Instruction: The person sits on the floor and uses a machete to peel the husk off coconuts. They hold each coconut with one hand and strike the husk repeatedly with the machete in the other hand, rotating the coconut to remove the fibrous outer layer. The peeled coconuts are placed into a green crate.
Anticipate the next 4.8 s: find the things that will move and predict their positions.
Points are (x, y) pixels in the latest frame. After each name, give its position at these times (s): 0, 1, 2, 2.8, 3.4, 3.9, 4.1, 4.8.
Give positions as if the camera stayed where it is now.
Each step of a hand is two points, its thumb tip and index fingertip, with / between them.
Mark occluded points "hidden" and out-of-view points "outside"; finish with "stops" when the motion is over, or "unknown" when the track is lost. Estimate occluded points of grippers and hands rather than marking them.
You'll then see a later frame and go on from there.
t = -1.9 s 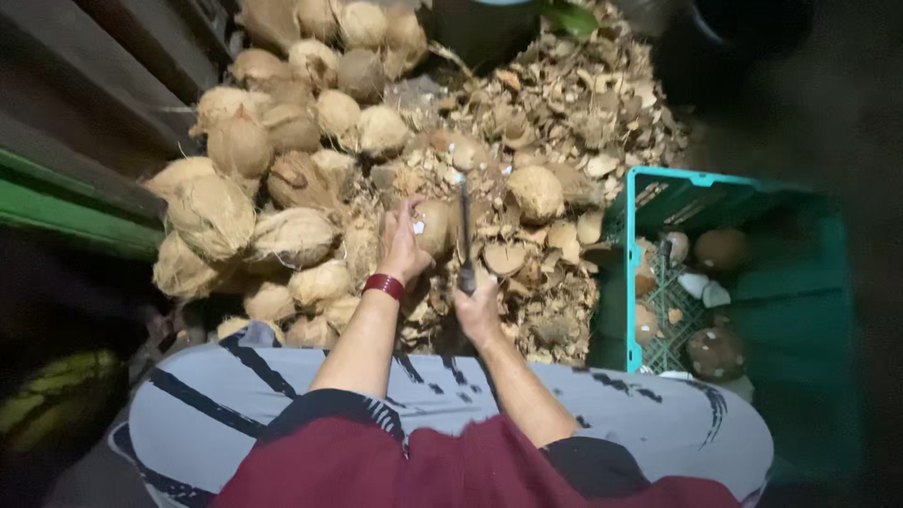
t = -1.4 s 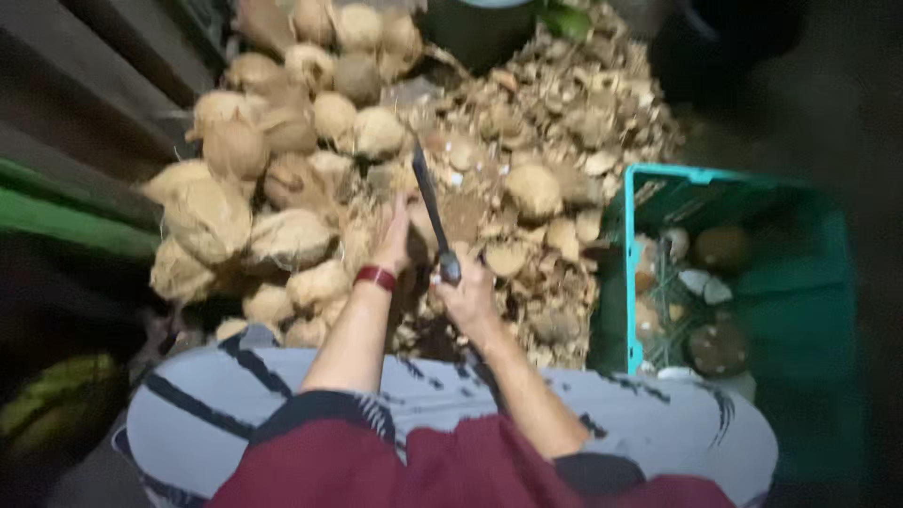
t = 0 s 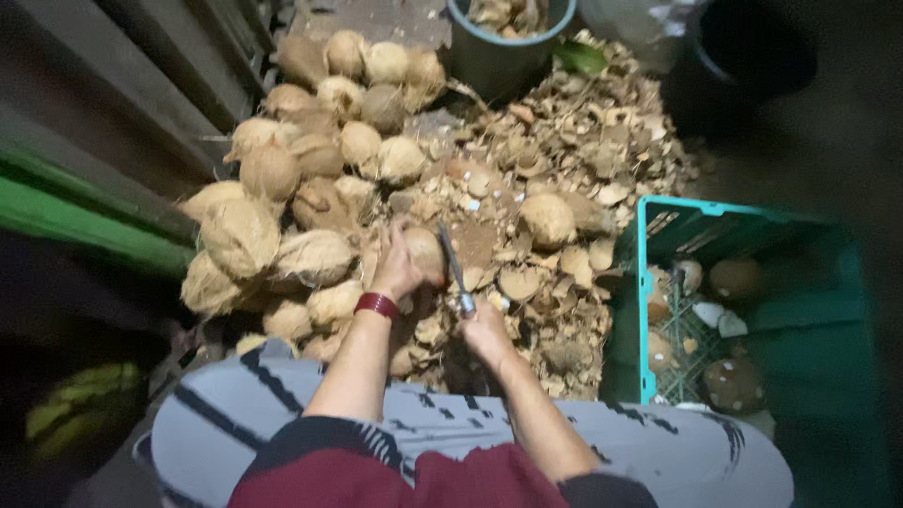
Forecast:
machete with wooden handle: (460, 285) (478, 276) (476, 290) (476, 280) (491, 277) (461, 288) (462, 282) (465, 291)
left hand: (447, 277)/(412, 217) (441, 272)/(401, 221) (444, 264)/(426, 218) (444, 286)/(432, 228) (454, 279)/(437, 215) (447, 287)/(431, 221) (451, 281)/(432, 217) (440, 289)/(431, 226)
right hand: (461, 322)/(457, 316) (462, 313)/(466, 310) (467, 330)/(470, 324) (467, 322)/(469, 313) (478, 317)/(483, 307) (449, 328)/(455, 320) (451, 325)/(457, 318) (461, 328)/(466, 323)

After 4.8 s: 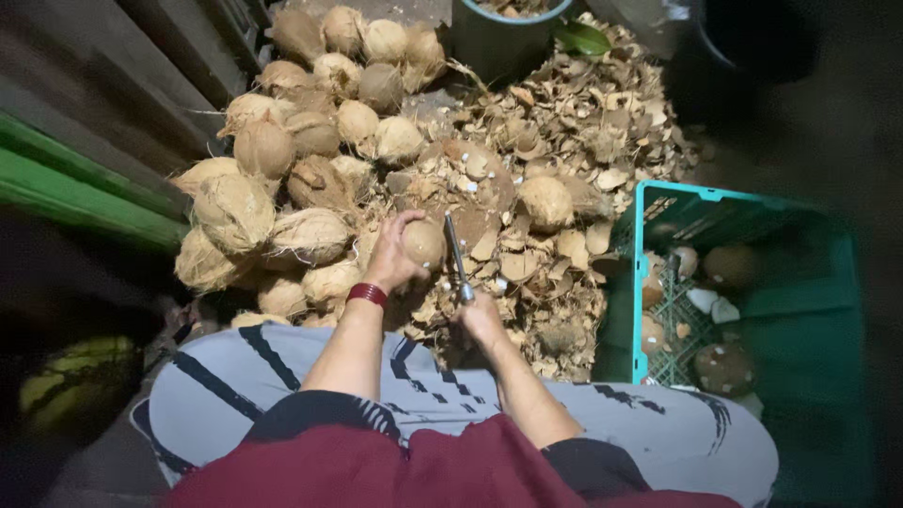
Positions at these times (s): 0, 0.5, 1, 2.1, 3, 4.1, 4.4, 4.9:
machete with wooden handle: (461, 275) (470, 267) (465, 283) (463, 278) (477, 262) (477, 251) (440, 259) (445, 253)
round husked coconut: (420, 244) (435, 245) (427, 245) (428, 245) (434, 236) (388, 189) (526, 236) (686, 321)
left hand: (437, 273)/(429, 210) (444, 272)/(440, 222) (452, 265)/(412, 211) (450, 269)/(423, 212) (443, 265)/(435, 205) (347, 201)/(399, 176) (529, 240)/(523, 211) (530, 242)/(528, 193)
right hand: (457, 312)/(463, 307) (454, 303)/(454, 299) (450, 317)/(450, 313) (450, 310)/(453, 309) (459, 302)/(462, 296) (467, 293)/(468, 288) (456, 301)/(448, 278) (458, 297)/(456, 282)

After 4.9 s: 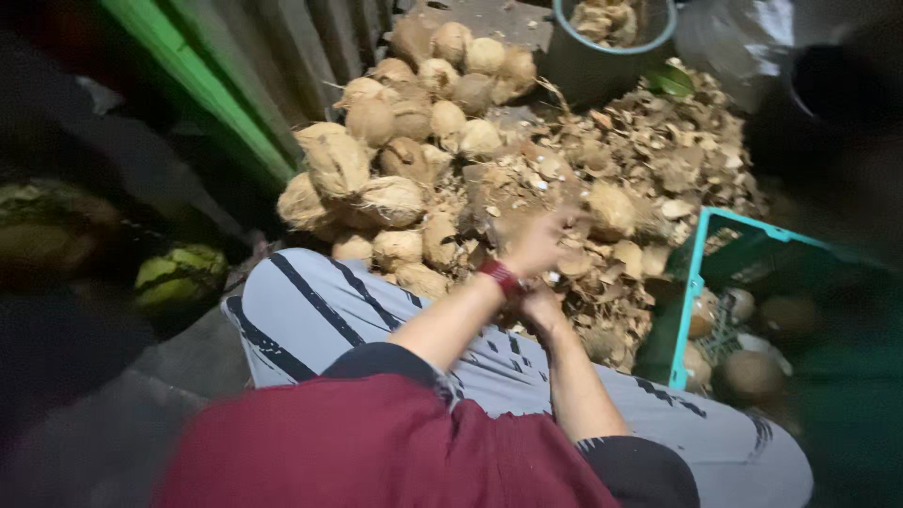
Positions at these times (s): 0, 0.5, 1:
left hand: (594, 254)/(601, 208) (442, 329)/(444, 309) (320, 284)/(320, 285)
right hand: (508, 302)/(508, 289) (489, 267)/(488, 277) (476, 262)/(484, 274)

